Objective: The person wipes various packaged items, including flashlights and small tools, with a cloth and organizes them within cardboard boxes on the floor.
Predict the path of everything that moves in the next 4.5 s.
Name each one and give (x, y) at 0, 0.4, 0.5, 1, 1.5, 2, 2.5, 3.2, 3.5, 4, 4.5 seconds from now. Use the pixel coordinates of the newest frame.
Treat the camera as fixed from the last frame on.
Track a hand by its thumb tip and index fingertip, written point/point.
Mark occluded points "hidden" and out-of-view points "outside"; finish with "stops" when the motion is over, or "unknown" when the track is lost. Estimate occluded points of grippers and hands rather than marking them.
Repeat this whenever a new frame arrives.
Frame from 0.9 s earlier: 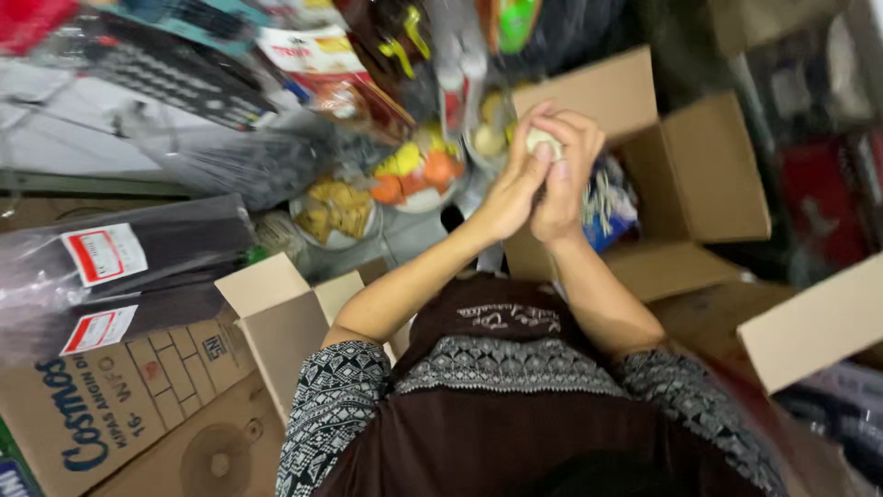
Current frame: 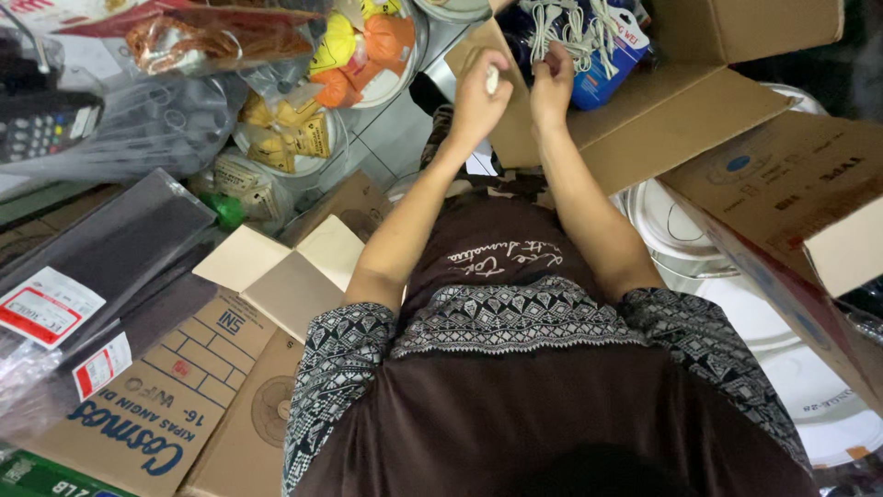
pale cream wiping cloth: (491, 79) (493, 82) (494, 83) (497, 88) (499, 93) (442, 107) (506, 75) (424, 112) (461, 64) (454, 68) (417, 110)
bundled white power cord with plug: (603, 34) (593, 24) (600, 14) outside outside (412, 36) (316, 82) (352, 99) (382, 112) (410, 98) (425, 138)
left hand: (502, 83)/(502, 64) (507, 86)/(525, 48) (505, 84)/(526, 42) (502, 76)/(526, 32) (518, 29)/(521, 3) (402, 28)/(436, 25) (334, 80)/(356, 42) (408, 102)/(413, 63) (409, 112)/(423, 79) (433, 132)/(457, 105) (436, 145)/(428, 121)
right hand: (539, 58)/(550, 37) (568, 10)/outside (572, 4)/outside outside outside (446, 119)/(483, 45) (525, 86)/(517, 5) (425, 119)/(426, 94) (462, 34)/(454, 24) (447, 69)/(448, 42) (403, 114)/(409, 84)

